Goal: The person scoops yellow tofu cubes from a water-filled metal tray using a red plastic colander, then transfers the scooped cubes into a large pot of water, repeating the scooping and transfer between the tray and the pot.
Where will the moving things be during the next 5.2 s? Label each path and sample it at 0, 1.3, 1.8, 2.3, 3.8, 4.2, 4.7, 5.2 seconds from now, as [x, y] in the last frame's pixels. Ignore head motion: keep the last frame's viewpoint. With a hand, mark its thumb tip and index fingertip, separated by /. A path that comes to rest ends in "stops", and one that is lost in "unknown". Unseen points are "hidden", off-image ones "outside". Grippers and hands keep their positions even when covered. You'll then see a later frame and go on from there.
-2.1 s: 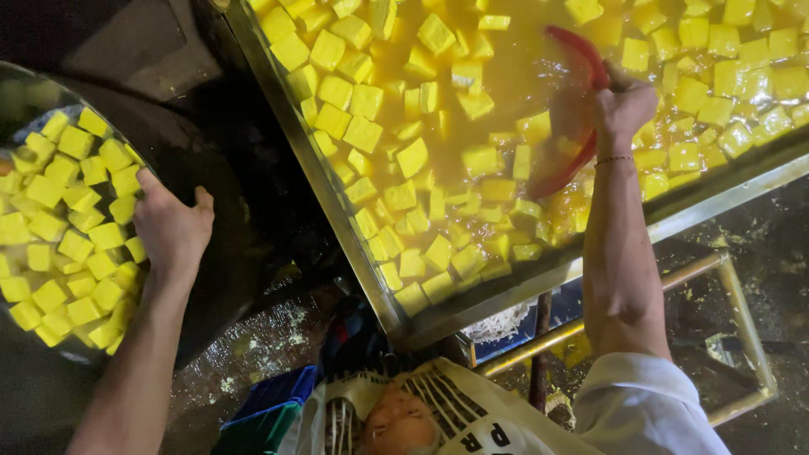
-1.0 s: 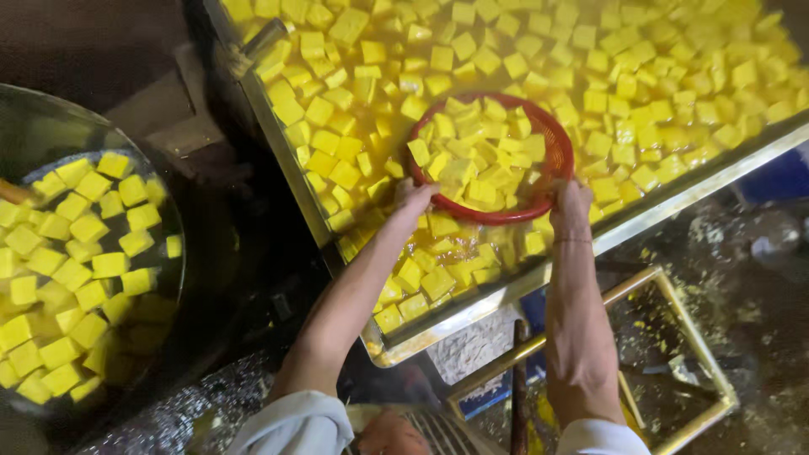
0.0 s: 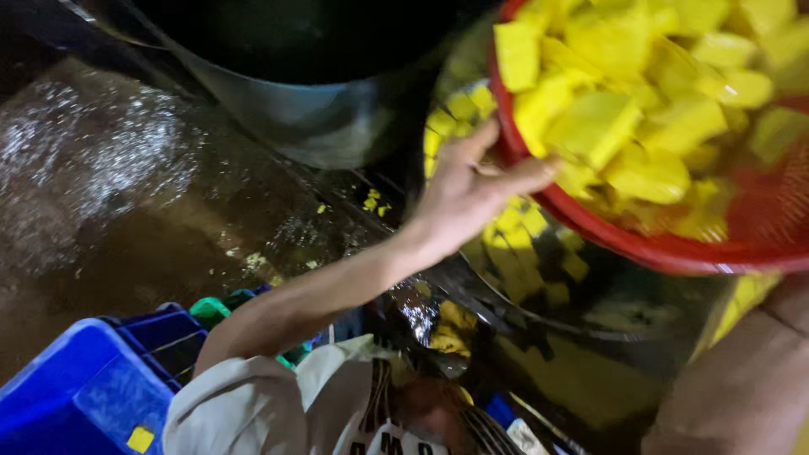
red plastic colander: [664, 133] [348, 38] [311, 19] [713, 177] outside outside outside outside
left hand: [555, 168]/[537, 121] outside/[320, 4] outside [742, 220]/[755, 194] unknown
right hand: outside/[808, 132] [553, 131]/[556, 115] [611, 324]/[618, 311] [743, 299]/outside outside outside outside outside

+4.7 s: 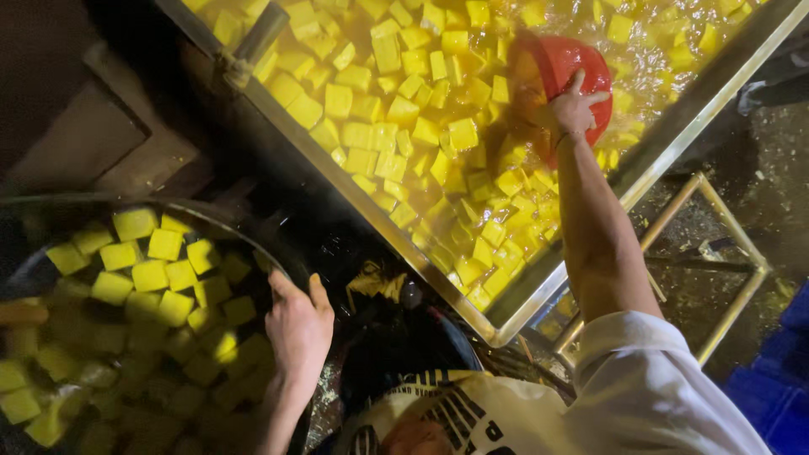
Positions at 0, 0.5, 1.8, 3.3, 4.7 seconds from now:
red plastic colander: [564, 96] [530, 97] [498, 78] [327, 201] [182, 332]
left hand: [315, 276]/[287, 276] [307, 279]/[269, 277] [339, 243]/[306, 222] [345, 362]/[251, 330] [90, 345]/[138, 340]
right hand: [528, 103]/[586, 64] [543, 71]/[553, 59] [545, 76]/[558, 43] [456, 118]/[401, 28] [281, 292]/[261, 260]

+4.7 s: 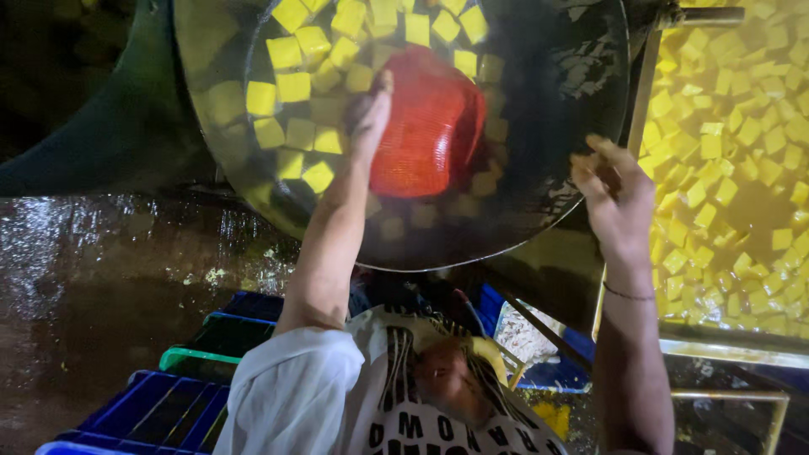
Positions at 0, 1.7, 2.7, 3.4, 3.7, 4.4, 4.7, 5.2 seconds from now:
red plastic colander: [420, 123] hidden [785, 211] [722, 247] [712, 244] [707, 227] [707, 215] [732, 244]
left hand: [393, 62]/[384, 95] [433, 200]/[408, 171] [498, 190]/[467, 148] [540, 215]/[522, 165] [515, 210]/[488, 165] [509, 193]/[486, 152] [507, 186]/[481, 145] [502, 187]/[479, 144]

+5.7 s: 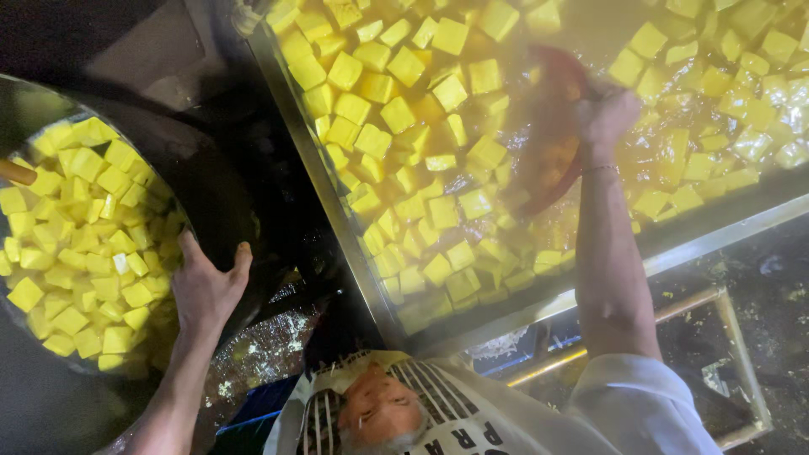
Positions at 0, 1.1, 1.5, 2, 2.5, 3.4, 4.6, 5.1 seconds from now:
red plastic colander: [551, 131] [527, 118] [552, 115] [368, 101] [99, 218] [98, 204] [559, 17] outside
left hand: [243, 247]/[189, 229] [475, 154]/[436, 125] [487, 164]/[475, 136] [300, 264]/[267, 212] [102, 327]/[127, 297] [224, 245]/[229, 233] [208, 350]/[170, 329] [264, 309]/[230, 303]
right hand: [587, 86]/[587, 70] [596, 132]/[611, 102] [629, 142]/[645, 100] [551, 96]/outside [178, 148]/[97, 74] [12, 245]/outside [611, 100]/[634, 54] outside

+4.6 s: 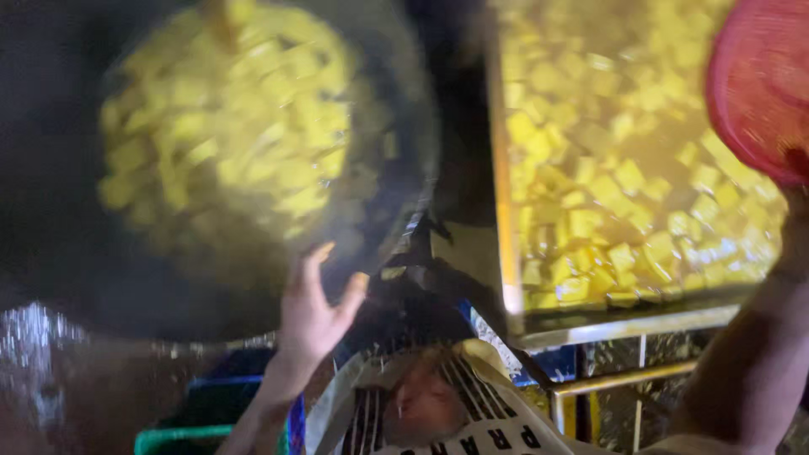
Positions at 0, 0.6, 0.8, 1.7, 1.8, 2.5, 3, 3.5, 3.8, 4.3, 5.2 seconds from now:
red plastic colander: [763, 86] outside outside [711, 104] [709, 114] [668, 195] [656, 188] [652, 174] [638, 161] [641, 147] [693, 148]
left hand: [363, 272]/[331, 240] [352, 259]/[317, 243] [329, 246]/[297, 232] [360, 236]/[311, 217] [362, 237]/[313, 218] [393, 254]/[349, 232] [371, 258]/[320, 237] [362, 249]/[319, 237] [362, 241]/[323, 236] [536, 191]/[518, 145] [620, 191]/[614, 159]
right hand: [790, 165]/outside outside outside [692, 141]/[706, 95] [690, 151]/[706, 102] [656, 178]/[692, 160] [691, 158]/[711, 147] [691, 162]/[710, 143] [686, 168]/[709, 147] [691, 176]/[713, 157] [745, 205]/[778, 163]

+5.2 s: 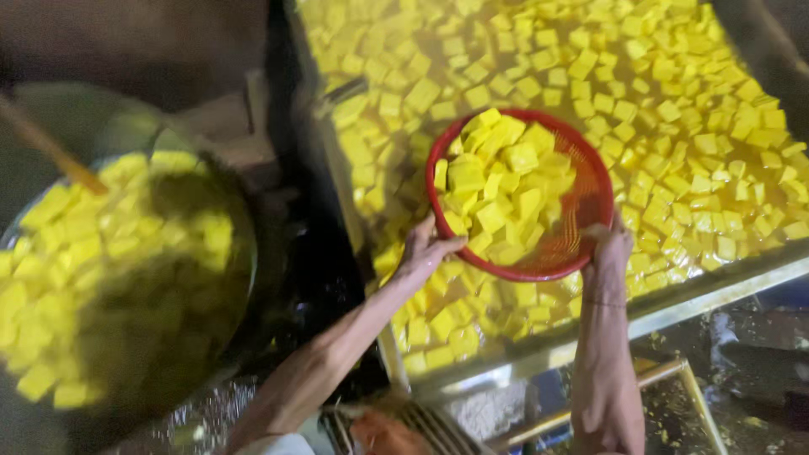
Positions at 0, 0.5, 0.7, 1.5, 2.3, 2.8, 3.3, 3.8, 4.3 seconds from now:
red plastic colander: [520, 193] [272, 184] [150, 219] [178, 226] [441, 170] [474, 213] [439, 233] [494, 202] hidden
left hand: [466, 240]/[458, 215] [211, 325]/[204, 291] [99, 346]/[134, 320] [233, 288]/[243, 279] [172, 396]/[161, 402] [167, 396]/[167, 420] [154, 402]/[146, 430] [277, 304]/[242, 259] [255, 315]/[233, 296]
right hand: [586, 230]/[598, 191] [385, 166]/[383, 86] [248, 146]/[207, 93] [114, 183]/[85, 166] [467, 247]/[475, 209] [503, 286]/[501, 263] [460, 323]/[468, 296] [535, 276]/[551, 252] unknown

